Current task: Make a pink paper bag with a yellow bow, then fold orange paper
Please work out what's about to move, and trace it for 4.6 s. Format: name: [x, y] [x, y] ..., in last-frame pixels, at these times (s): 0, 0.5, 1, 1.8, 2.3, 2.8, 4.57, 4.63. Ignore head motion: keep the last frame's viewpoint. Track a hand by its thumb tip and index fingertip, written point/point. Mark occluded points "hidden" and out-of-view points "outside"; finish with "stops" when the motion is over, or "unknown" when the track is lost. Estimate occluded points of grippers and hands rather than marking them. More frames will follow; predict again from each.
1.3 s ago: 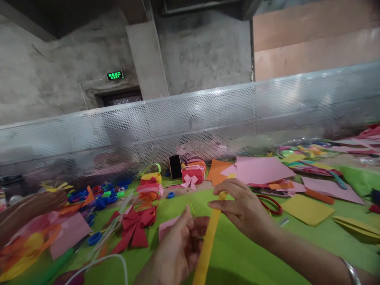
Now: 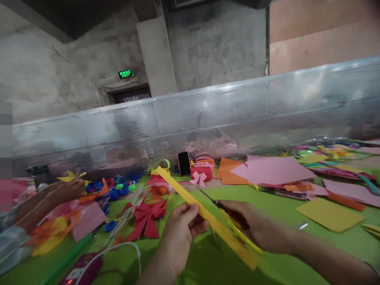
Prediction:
yellow paper strip: [202, 211] [191, 201] [192, 198] [193, 200] [192, 199] [206, 216] [268, 271] [268, 270]
scissors with yellow and red handles: [230, 218] [223, 225] [222, 223] [222, 224] [221, 223] [252, 191] [266, 194] [266, 194]
left hand: [199, 206]/[200, 206] [192, 204]/[193, 202] [199, 209]/[199, 206] [204, 213]/[205, 208] [205, 212]/[206, 209] [202, 211]/[205, 208] [233, 284]/outside [232, 283]/outside
right hand: [235, 228]/[221, 224] [232, 236]/[213, 215] [225, 232]/[210, 214] [224, 233]/[211, 217] [227, 230]/[213, 218] [257, 196]/[249, 187] [335, 267]/[365, 278] [337, 262]/[371, 275]

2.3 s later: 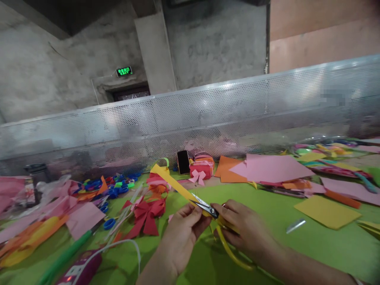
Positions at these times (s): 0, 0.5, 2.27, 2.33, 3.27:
yellow paper strip: [191, 197] [204, 214] [265, 267] [265, 266] [270, 260]
scissors with yellow and red handles: [220, 221] [250, 189] [264, 192] stops
left hand: [203, 209]/[204, 207] [200, 209]/[203, 206] [230, 280]/outside [229, 279]/outside [212, 261]/[214, 262]
right hand: [225, 227]/[212, 216] [255, 193]/[247, 185] [330, 262]/[359, 272] [332, 257]/[364, 270] [342, 250]/[366, 272]

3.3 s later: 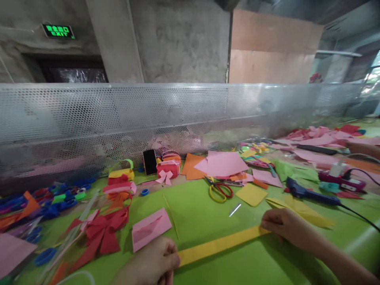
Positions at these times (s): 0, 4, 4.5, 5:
yellow paper strip: [220, 245] [185, 238] [185, 240] [182, 241]
blue hot glue gun: [309, 193] hidden hidden [256, 221]
left hand: [177, 262]/[178, 263] [192, 239]/[191, 246] [193, 239]/[192, 247] [190, 234]/[188, 238]

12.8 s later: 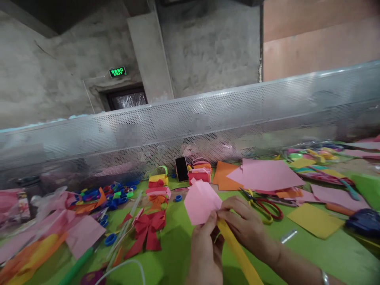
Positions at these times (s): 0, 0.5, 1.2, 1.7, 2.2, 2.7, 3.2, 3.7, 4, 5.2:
yellow paper strip: [239, 252] [227, 254] [241, 188] [233, 169] [246, 186] [252, 191] [244, 197] [234, 253] [220, 242] [224, 190]
folded pink paper bag: [202, 202] [201, 198] [199, 200] [206, 195] [214, 198] [216, 200] [207, 191] [207, 193] [206, 195] [211, 199]
left hand: [218, 209]/[216, 211] [212, 209]/[211, 208] [215, 210]/[213, 215] [221, 215]/[221, 215] [209, 211]/[212, 209] [205, 206]/[205, 202] [198, 201]/[193, 197] [218, 209]/[214, 205] [212, 207]/[210, 212] [220, 217]/[218, 214]
right hand: [220, 214]/[217, 218] [220, 216]/[216, 217] [215, 215]/[217, 219] [217, 213]/[222, 209] [227, 196]/[227, 193] [229, 193]/[228, 194] [224, 204]/[227, 204] [218, 210]/[217, 215] [218, 216]/[213, 218] [216, 208]/[225, 218]

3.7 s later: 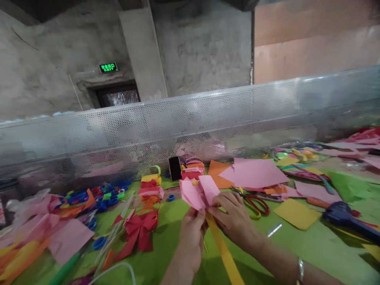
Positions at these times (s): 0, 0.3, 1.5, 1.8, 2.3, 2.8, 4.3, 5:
yellow paper strip: [224, 249] [211, 240] [216, 189] [217, 195] [213, 194] [206, 185] [224, 192] [230, 197]
scissors with yellow and red handles: [254, 204] [254, 204] [254, 204] [254, 204] [254, 204] [249, 202] [245, 242] [241, 243]
folded pink paper bag: [199, 192] [199, 194] [203, 197] [206, 203] [204, 203] [201, 194] [217, 205] [222, 213]
left hand: [210, 207]/[206, 203] [205, 206]/[202, 211] [212, 215]/[210, 212] [210, 216]/[209, 214] [202, 215]/[202, 214] [201, 211]/[202, 206] [212, 211]/[213, 210] [215, 214]/[218, 219]
right hand: [210, 208]/[209, 213] [210, 214]/[205, 216] [209, 207]/[216, 215] [216, 196]/[221, 192] [221, 186]/[220, 191] [247, 194]/[249, 193] [256, 256]/[238, 227] [245, 255]/[233, 232]

